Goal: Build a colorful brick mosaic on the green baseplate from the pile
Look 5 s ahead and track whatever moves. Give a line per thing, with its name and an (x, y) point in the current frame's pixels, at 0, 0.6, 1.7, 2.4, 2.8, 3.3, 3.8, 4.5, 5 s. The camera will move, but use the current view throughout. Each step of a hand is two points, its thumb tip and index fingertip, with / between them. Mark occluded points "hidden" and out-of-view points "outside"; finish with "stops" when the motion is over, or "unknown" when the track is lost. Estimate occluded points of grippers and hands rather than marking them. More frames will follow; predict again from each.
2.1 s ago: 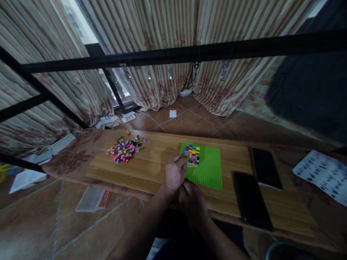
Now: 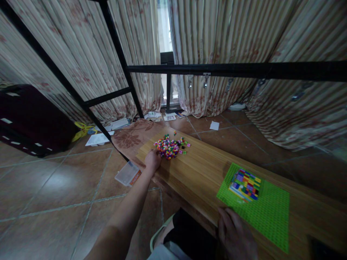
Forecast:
left hand: (160, 154)/(161, 153) (183, 164)/(180, 164) (242, 188)/(247, 188) (236, 188)/(244, 187) (235, 191)/(244, 188) (219, 182)/(224, 176) (168, 167)/(170, 162) (170, 159)/(171, 159) (217, 176)/(213, 172)

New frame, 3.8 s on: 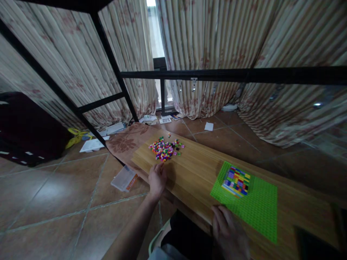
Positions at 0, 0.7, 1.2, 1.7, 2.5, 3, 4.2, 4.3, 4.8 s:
small orange brick: hidden hidden (204, 172) (226, 180) (231, 179) (232, 178) hidden hidden hidden
left hand: (163, 169)/(165, 164) (166, 162)/(167, 161) (208, 176)/(205, 172) (228, 181)/(227, 178) (230, 180)/(234, 181) (230, 179)/(234, 181) (235, 180)/(231, 179) stops

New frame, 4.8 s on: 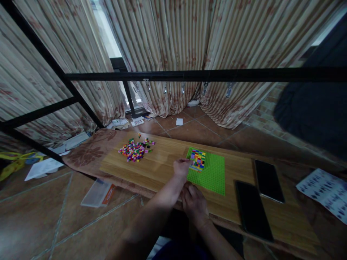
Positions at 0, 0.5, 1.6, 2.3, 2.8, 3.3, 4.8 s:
small yellow brick: hidden hidden (168, 171) hidden hidden (188, 169) hidden
left hand: (193, 162)/(190, 162) (141, 170)/(142, 170) (165, 172)/(168, 171) (172, 171)/(174, 173) (191, 165)/(191, 164) (184, 167)/(187, 165) (141, 159)/(143, 157)

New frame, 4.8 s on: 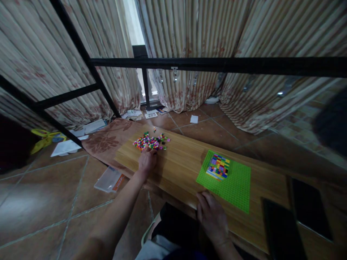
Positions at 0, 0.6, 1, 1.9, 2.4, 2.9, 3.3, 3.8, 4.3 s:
small purple brick: hidden (195, 168) (212, 168) (213, 166) hidden hidden hidden hidden hidden
left hand: (156, 155)/(158, 153) (193, 167)/(195, 168) (210, 170)/(212, 169) (209, 167)/(212, 162) (210, 165)/(212, 162) (211, 164)/(211, 161) (211, 164)/(212, 163) (212, 164)/(212, 160) (213, 164)/(215, 164)

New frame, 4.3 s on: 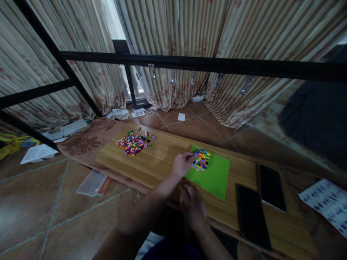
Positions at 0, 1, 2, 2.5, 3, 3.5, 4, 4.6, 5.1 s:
small pink brick: hidden hidden hidden hidden (171, 166) (188, 165) (191, 164) (194, 179) (193, 178)
left hand: (193, 158)/(196, 157) (160, 168)/(163, 163) (125, 156)/(127, 155) (127, 156)/(128, 156) (171, 166)/(170, 166) (189, 165)/(188, 165) (193, 166)/(192, 165) (190, 177)/(192, 176) (193, 180)/(196, 183)

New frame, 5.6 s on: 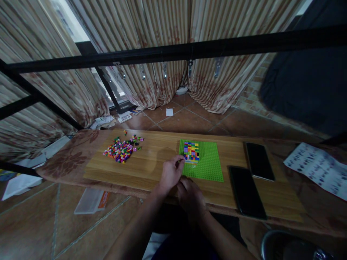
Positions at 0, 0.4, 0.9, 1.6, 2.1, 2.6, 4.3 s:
left hand: (185, 161)/(187, 160) (185, 160)/(189, 157) (185, 162)/(188, 157) (186, 159)/(187, 158) (185, 158)/(187, 155) (184, 159)/(187, 157) (118, 166)/(119, 162)

